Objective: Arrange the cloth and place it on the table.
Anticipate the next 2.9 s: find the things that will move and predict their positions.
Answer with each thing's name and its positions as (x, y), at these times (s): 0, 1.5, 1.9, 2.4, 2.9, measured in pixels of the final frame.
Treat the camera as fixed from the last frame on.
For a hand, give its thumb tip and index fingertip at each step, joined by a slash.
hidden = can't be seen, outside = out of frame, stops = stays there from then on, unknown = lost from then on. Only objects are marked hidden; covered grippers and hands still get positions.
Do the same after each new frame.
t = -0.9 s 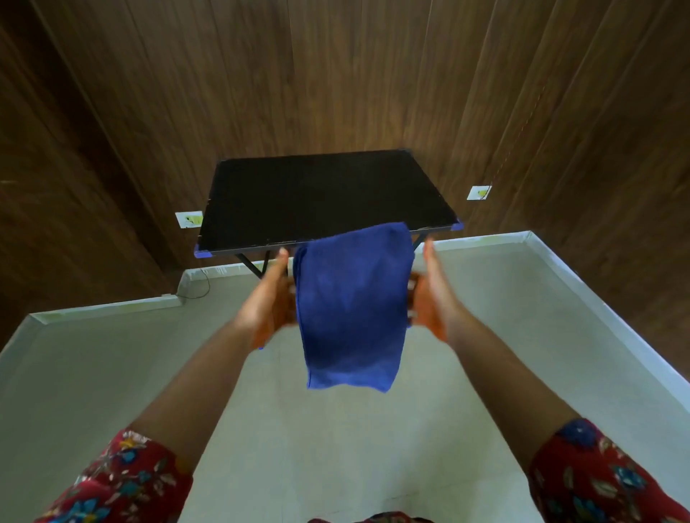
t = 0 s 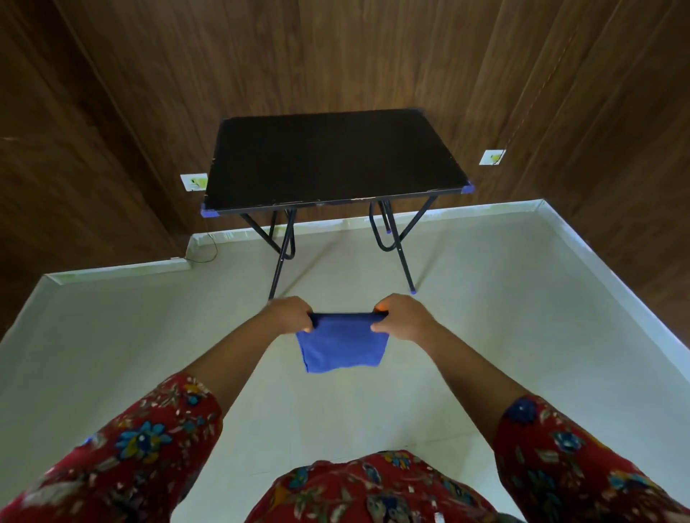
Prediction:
blue cloth: (343, 341) (319, 246) (321, 177) (339, 165) (326, 154)
left hand: (307, 331)/(303, 329) (284, 231)/(288, 227) (279, 163)/(306, 161) (313, 170)/(311, 157) (305, 163)/(312, 147)
right hand: (377, 329)/(372, 325) (342, 243)/(336, 242) (350, 191)/(344, 172) (354, 159)/(356, 157) (344, 153)/(343, 148)

